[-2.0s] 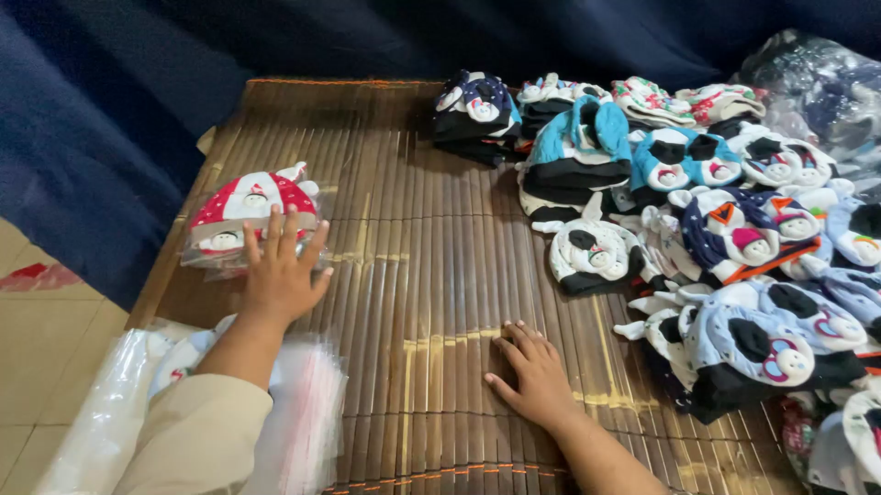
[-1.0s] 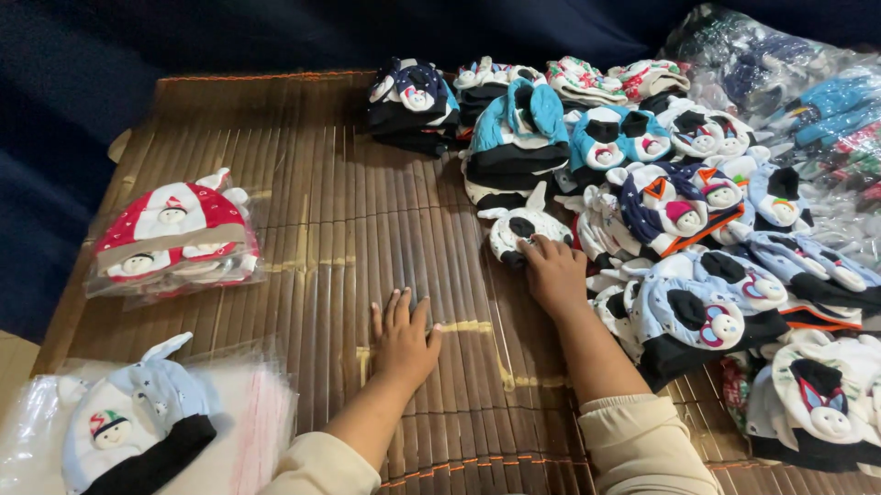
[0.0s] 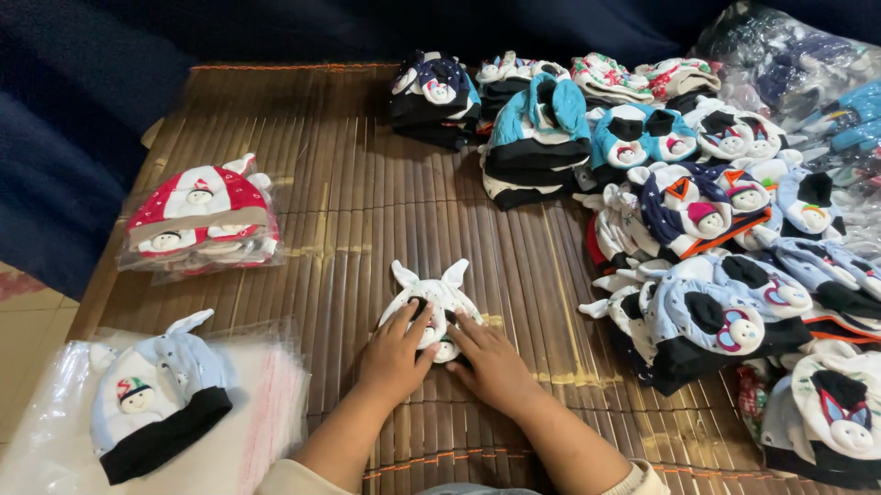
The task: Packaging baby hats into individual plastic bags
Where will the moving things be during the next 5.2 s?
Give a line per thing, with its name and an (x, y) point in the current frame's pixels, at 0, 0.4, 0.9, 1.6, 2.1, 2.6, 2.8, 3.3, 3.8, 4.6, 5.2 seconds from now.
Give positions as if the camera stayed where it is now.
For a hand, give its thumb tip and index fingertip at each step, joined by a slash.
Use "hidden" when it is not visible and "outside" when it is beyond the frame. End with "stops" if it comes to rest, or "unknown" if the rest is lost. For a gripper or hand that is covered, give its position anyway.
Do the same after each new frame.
white baby hat with ears and black brim: (434, 305) (423, 325) (423, 325) (423, 325) (431, 315) (428, 268) (427, 301) (432, 300) stops
white baby bootie with black opening: (428, 325) (366, 296) (347, 315) stops
white baby bootie with black opening: hidden (436, 326) (504, 288) (497, 310) (497, 310) (497, 310) (497, 310) (503, 304) (524, 309) (436, 331) (446, 336)
left hand: (435, 345)/(430, 308) (360, 314)/(353, 289) (360, 353)/(366, 338) (406, 366)/(409, 326) (398, 338)/(400, 329) (378, 267)/(376, 274) (391, 313)/(391, 312) (418, 330)/(432, 306) (423, 327)/(433, 298) (427, 301)/(433, 282) (430, 321)/(447, 297)
right hand: (452, 368)/(450, 324) (454, 348)/(445, 325) (530, 303)/(528, 286) (465, 374)/(454, 340) (486, 343)/(475, 328) (491, 288)/(469, 264) (481, 329)/(460, 315) (495, 344)/(488, 302) (543, 308)/(534, 285) (436, 359)/(421, 335) (458, 353)/(449, 337)

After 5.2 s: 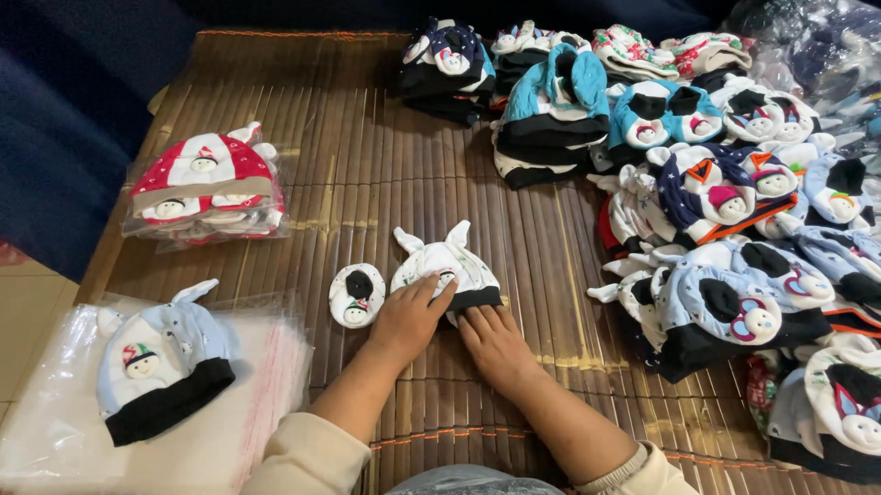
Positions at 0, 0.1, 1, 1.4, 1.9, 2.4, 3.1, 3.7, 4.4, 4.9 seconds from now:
white baby hat with ears and black brim: (449, 272) (449, 273) (423, 282) (423, 282) (423, 282) (441, 278) (428, 277) (429, 272) (432, 269) (436, 267)
white baby bootie with black opening: (357, 294) (357, 294) (364, 294) (363, 281) (459, 271) (433, 307) (423, 307) (412, 310) (419, 322) (419, 322)
left hand: (440, 300)/(459, 276) (435, 300)/(458, 278) (464, 298)/(448, 278) (440, 318)/(435, 291) (426, 327)/(436, 292) (409, 301)/(406, 296) (411, 299)/(406, 288) (393, 305)/(400, 294) (403, 311)/(401, 297) (399, 308)/(400, 289)
right hand: (468, 334)/(459, 317) (469, 338)/(461, 323) (368, 339)/(358, 297) (375, 309)/(364, 288) (476, 282)/(472, 265) (434, 343)/(422, 316) (419, 335)/(407, 312) (417, 322)/(414, 302) (441, 324)/(434, 308) (480, 304)/(477, 297)

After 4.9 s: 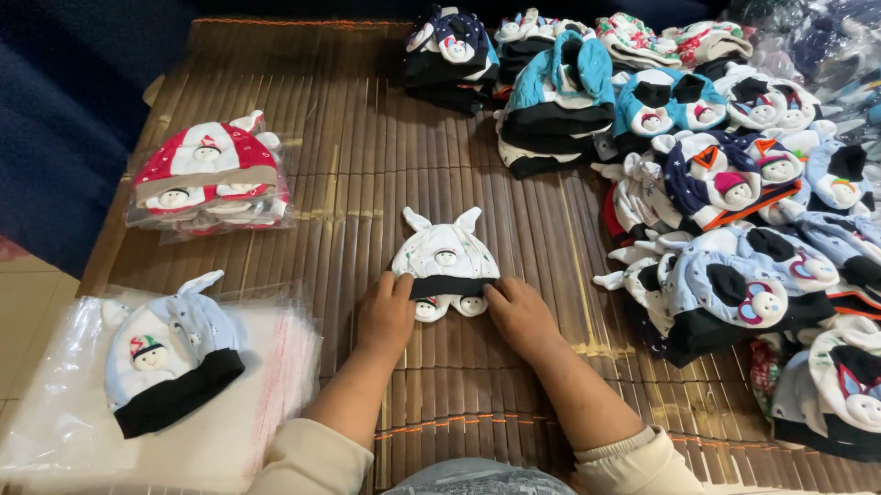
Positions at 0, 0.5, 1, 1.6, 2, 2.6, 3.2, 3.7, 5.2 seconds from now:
clear plastic bag: hidden hidden hidden hidden hidden hidden hidden (184, 382) (323, 343)
left hand: (407, 301)/(408, 282) (408, 311)/(409, 288) (444, 269)/(436, 232) (446, 276)/(435, 235) (437, 270)/(423, 233) (301, 374)/(275, 327) (254, 367)/(254, 334) (258, 372)/(255, 337) (259, 358)/(230, 337)
right hand: (489, 296)/(486, 290) (489, 310)/(488, 301) (452, 269)/(452, 244) (453, 277)/(448, 245) (454, 275)/(456, 242) (466, 276)/(464, 249) (315, 349)/(296, 309) (274, 330)/(259, 316) (406, 295)/(401, 309)

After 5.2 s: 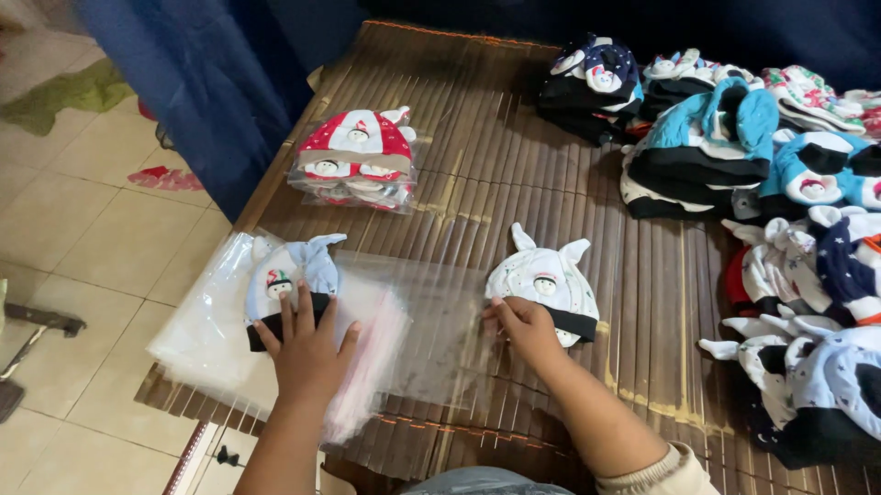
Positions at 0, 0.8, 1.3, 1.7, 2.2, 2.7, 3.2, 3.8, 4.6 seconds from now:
white baby hat with ears and black brim: (544, 287) (532, 288) (561, 299) (593, 309) (582, 301) (583, 293) (574, 300) stops
white baby bootie with black opening: (510, 327) (510, 327) (549, 347) (589, 359) (585, 359) hidden hidden hidden hidden
white baby bootie with black opening: (566, 337) (566, 337) (600, 346) (643, 352) hidden hidden hidden hidden hidden
clear plastic bag: (410, 327) (447, 321) (443, 307) (460, 299) (455, 295) (455, 295) (455, 295) (455, 295) (458, 286)
left hand: (353, 326)/(332, 300) (459, 319)/(426, 289) (477, 316)/(458, 277) (484, 326)/(481, 284) (549, 330)/(588, 322) (562, 343)/(587, 322) (562, 332)/(566, 323) (538, 344)/(542, 307) (462, 371)/(463, 334)
right hand: (495, 302)/(486, 314) (565, 309)/(597, 316) (600, 309)/(622, 300) (627, 308)/(653, 298) (596, 318)/(635, 300) (608, 314)/(645, 276) (596, 348)/(590, 321) (574, 353)/(588, 324) (581, 354)/(592, 323)

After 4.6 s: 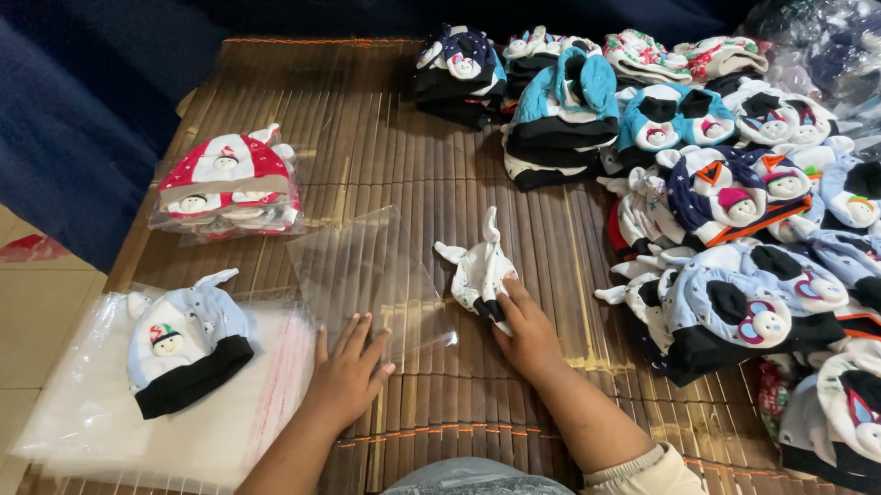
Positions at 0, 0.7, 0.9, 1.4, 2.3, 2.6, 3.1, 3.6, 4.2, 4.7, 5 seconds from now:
white baby hat with ears and black brim: (483, 278) (519, 268) (512, 282) (466, 320) (484, 329) (495, 310) (463, 321) (469, 309) (471, 304) (469, 288) (459, 281)
clear plastic bag: (369, 286) (389, 236) (390, 235) (392, 234) (407, 242) (404, 242) (416, 252) (416, 254) (419, 254) (423, 255) (435, 261)
left hand: (390, 368)/(385, 331) (415, 290)/(417, 281) (413, 286)/(416, 277) (409, 282)/(416, 271) (433, 301)/(436, 281) (439, 303)/(443, 280) (445, 303)/(450, 273) (450, 312)/(464, 283) (455, 323)/(465, 277) (469, 332)/(486, 291) (483, 338)/(503, 300)
right hand: (497, 324)/(499, 293) (531, 300)/(549, 276) (529, 317)/(547, 287) (495, 343)/(500, 313) (506, 332)/(510, 313) (517, 317)/(528, 305) (486, 356)/(487, 321) (487, 341)/(494, 312) (484, 350)/(504, 307) (491, 336)/(505, 304) (483, 335)/(497, 307)

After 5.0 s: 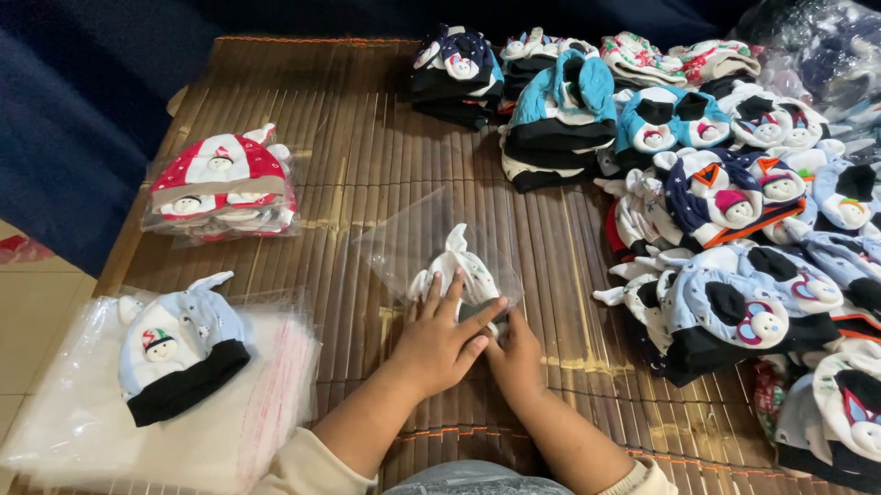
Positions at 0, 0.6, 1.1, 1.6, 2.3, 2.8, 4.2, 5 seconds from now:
white baby hat with ears and black brim: (458, 282) (452, 271) (445, 266) (439, 270) (439, 264) (440, 263) (437, 252) (439, 247)
right hand: (482, 335)/(497, 308) (474, 321)/(485, 305) (473, 321)/(486, 297) (466, 315)/(476, 280) (457, 316)/(475, 275) (458, 308)/(479, 276) (456, 330)/(441, 299) (446, 324)/(427, 288)

